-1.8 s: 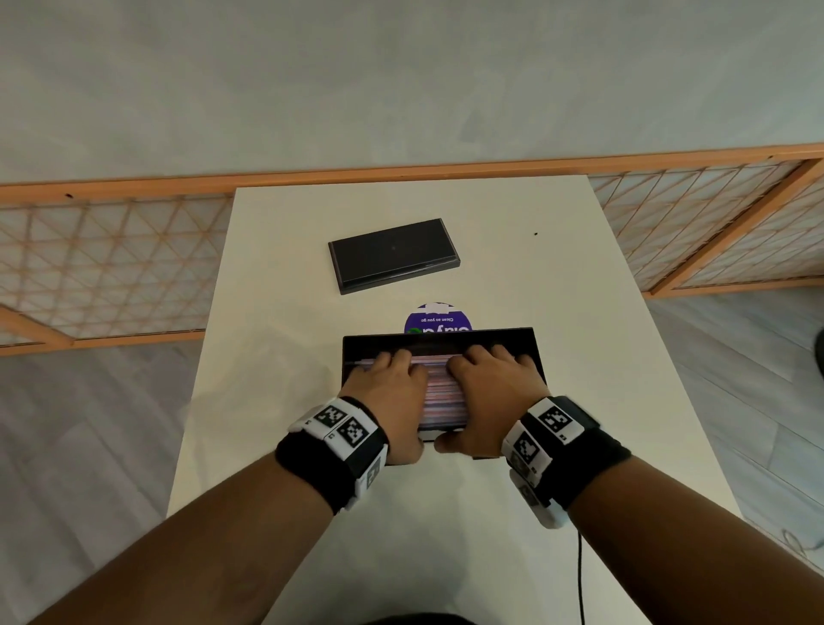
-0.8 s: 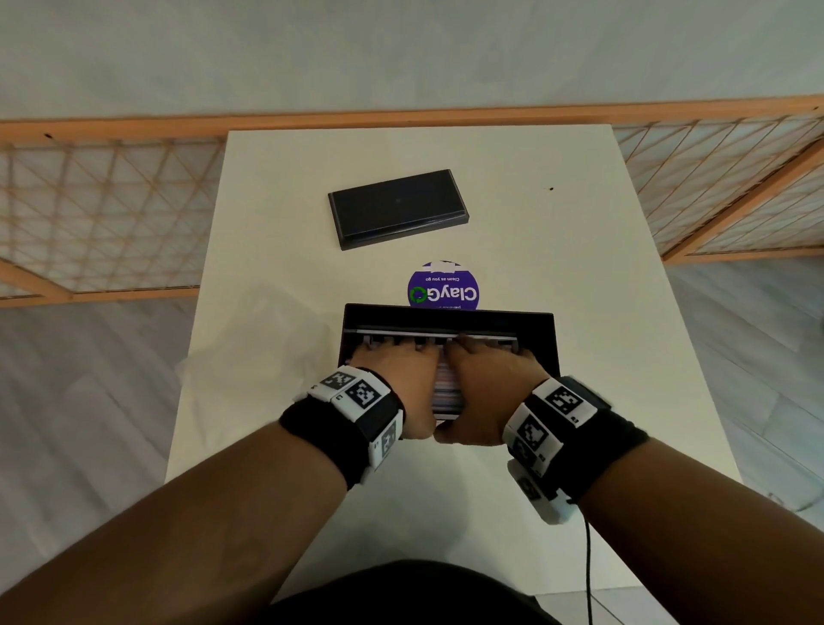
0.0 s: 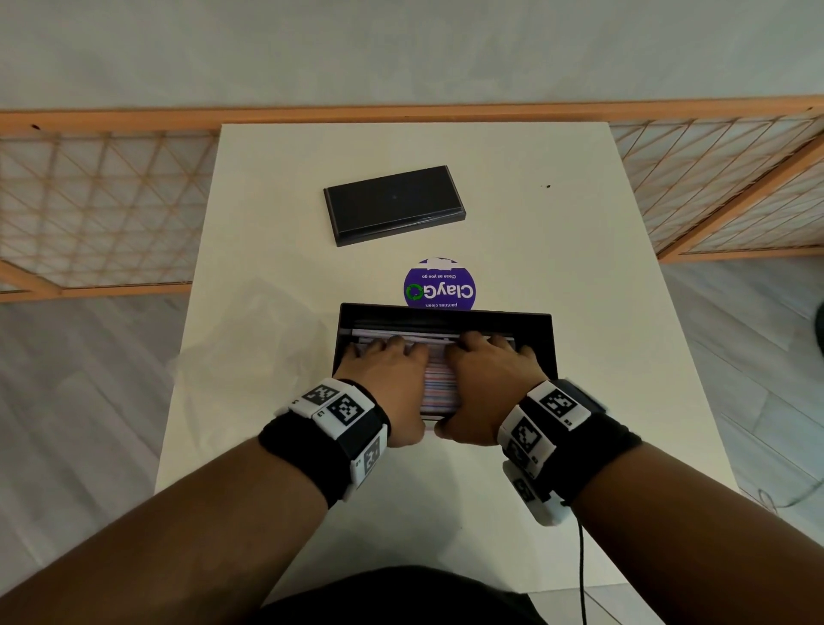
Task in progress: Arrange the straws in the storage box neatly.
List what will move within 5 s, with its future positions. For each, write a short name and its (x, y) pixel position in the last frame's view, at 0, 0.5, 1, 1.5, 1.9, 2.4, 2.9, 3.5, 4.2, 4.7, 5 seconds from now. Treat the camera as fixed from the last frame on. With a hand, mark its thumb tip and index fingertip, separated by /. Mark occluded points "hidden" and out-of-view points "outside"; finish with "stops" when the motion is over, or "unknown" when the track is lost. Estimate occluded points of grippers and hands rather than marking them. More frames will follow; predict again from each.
bunch of pink and blue straws: (438, 371) (435, 368) (436, 368) (437, 365) (436, 354) (439, 364) (436, 350) (437, 365) (438, 364) stops
left hand: (421, 423)/(420, 358) (422, 421)/(420, 358) (422, 419)/(420, 349) (422, 419)/(417, 369) (432, 426)/(443, 361) (417, 422)/(422, 367) (434, 428)/(431, 364) (416, 418)/(418, 367) (413, 418)/(420, 371) (415, 417)/(417, 371) (426, 431)/(430, 366)
right hand: (434, 427)/(444, 358) (436, 424)/(445, 357) (437, 424)/(444, 352) (437, 421)/(446, 363) (438, 424)/(443, 376) (438, 421)/(452, 372) (437, 423)/(434, 363) (438, 419)/(451, 361) (438, 421)/(454, 375) (436, 419)/(452, 376) (438, 425)/(441, 368)

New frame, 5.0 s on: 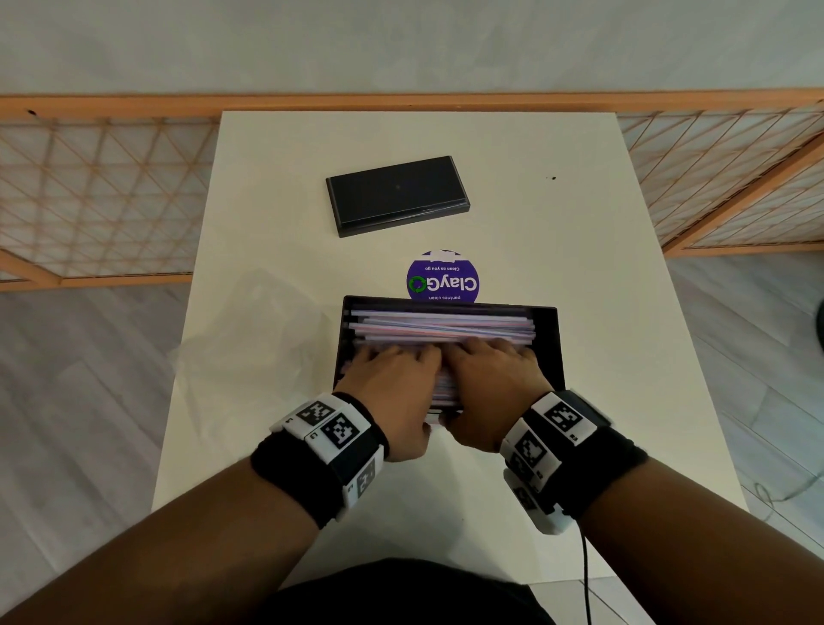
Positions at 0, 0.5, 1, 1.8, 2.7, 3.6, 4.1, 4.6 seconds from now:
left hand: (429, 424)/(433, 359) (408, 413)/(410, 374) (410, 412)/(419, 373) (412, 411)/(420, 362) (415, 415)/(414, 391) (406, 413)/(412, 380) (405, 412)/(410, 394) (434, 429)/(439, 391)
right hand: (441, 418)/(444, 361) (449, 412)/(457, 371) (464, 410)/(468, 392) (457, 414)/(442, 368) (460, 413)/(456, 389) (463, 415)/(462, 386) (465, 417)/(461, 399) (448, 421)/(435, 407)

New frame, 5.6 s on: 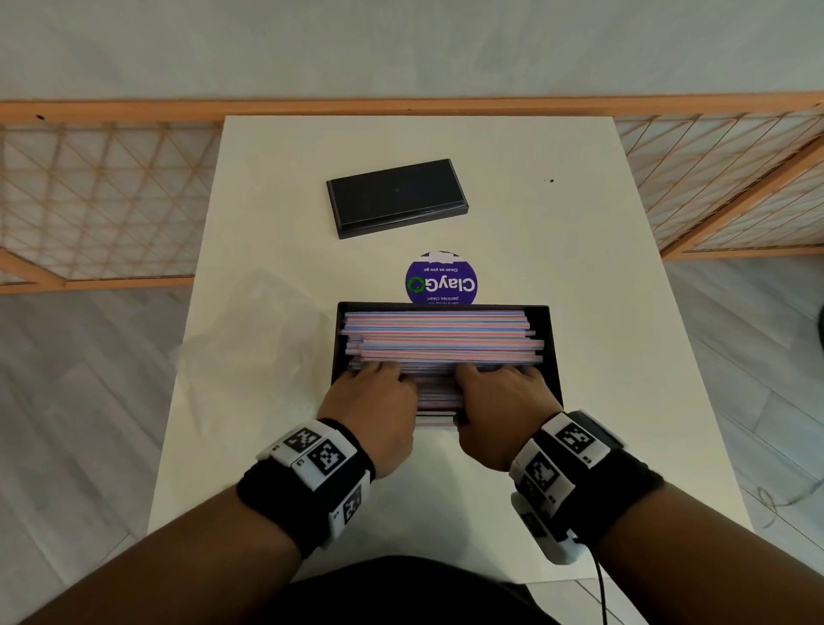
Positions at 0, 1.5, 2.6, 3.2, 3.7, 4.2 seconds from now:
black storage box: (445, 358) (451, 361) (451, 344) stops
bunch of pink and blue straws: (439, 356) (431, 358) (435, 345) (417, 336) (433, 334) (427, 314)
left hand: (412, 409)/(415, 385) (415, 420)/(387, 290) (428, 364)/(394, 275) (357, 283)/(388, 278) (367, 296)/(382, 279) (354, 286)/(374, 301)
right hand: (459, 415)/(461, 386) (402, 443)/(426, 351) (454, 435)/(452, 436) (393, 370)/(422, 326) (401, 397)/(419, 381) (540, 343)/(564, 328)

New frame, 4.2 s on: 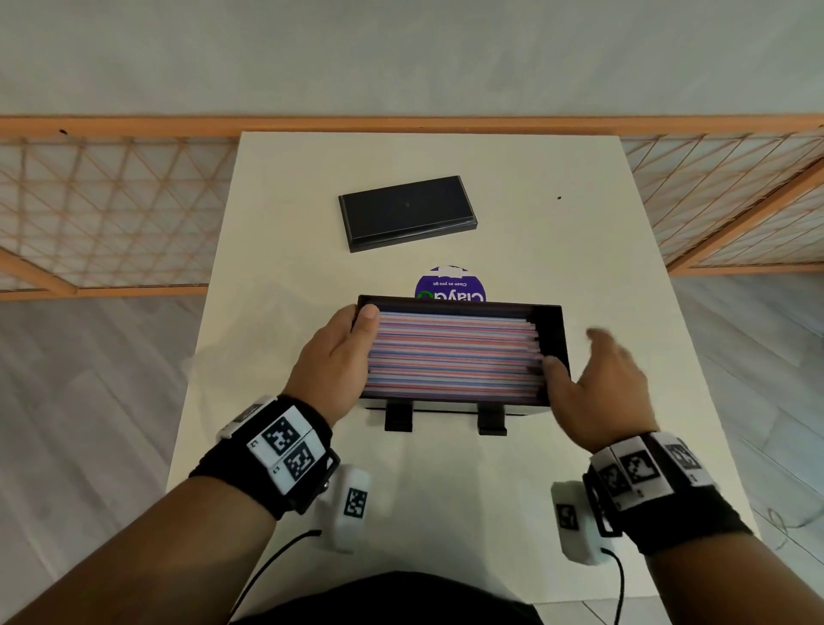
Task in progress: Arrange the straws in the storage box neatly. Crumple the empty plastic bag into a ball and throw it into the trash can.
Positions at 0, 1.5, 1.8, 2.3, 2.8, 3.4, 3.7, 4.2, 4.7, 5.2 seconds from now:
black storage box: (461, 354) (459, 326) (451, 326) stops
bunch of pink and blue straws: (452, 354) (452, 354) (452, 354) (452, 354) (430, 323) (420, 318) (414, 318) (431, 317) stops
single pink straw: hidden (417, 396) (426, 393) (441, 313) hidden hidden hidden hidden hidden hidden
left hand: (370, 301)/(386, 316) (347, 262)/(376, 255) (327, 257)/(372, 259) (317, 251)/(355, 252) (342, 253)/(378, 269) (343, 248)/(375, 280) (366, 264)/(391, 296) (434, 272)/(431, 311) (430, 273)/(428, 325) (433, 264)/(427, 320)
right hand: (551, 359)/(574, 345) (436, 413)/(432, 393) (457, 404)/(447, 404) (465, 336)/(467, 325) (442, 321)/(446, 316) (436, 309)/(437, 321) (430, 301)/(425, 315) (452, 288)/(446, 299) (446, 289)/(439, 299) (442, 294)/(447, 311)

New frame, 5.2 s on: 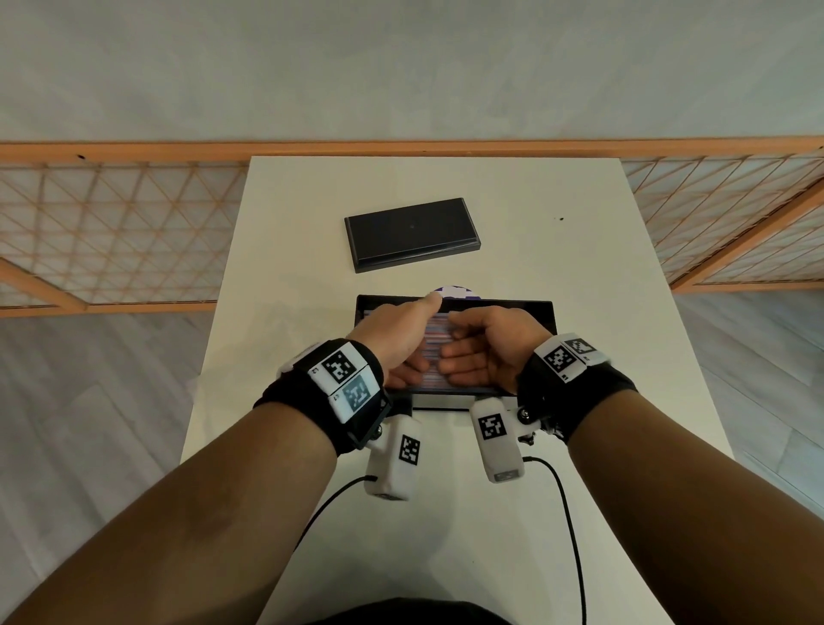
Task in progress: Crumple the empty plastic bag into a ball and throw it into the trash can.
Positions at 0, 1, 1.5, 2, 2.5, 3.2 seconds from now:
bunch of pink and blue straws: (435, 348) (430, 364) stops
clear plastic bag: (254, 361) (252, 365) (406, 224) (468, 295) (441, 286) (402, 307)
left hand: (437, 289)/(431, 343) (292, 350)/(281, 361) (431, 242)/(450, 247) (488, 323)/(466, 273) (459, 318)/(422, 272) (427, 336)/(401, 289)
right hand: (446, 317)/(452, 334) (437, 289)/(457, 295) (422, 272)/(437, 236) (467, 217)/(437, 272) (428, 270)/(419, 271) (406, 312)/(409, 349)

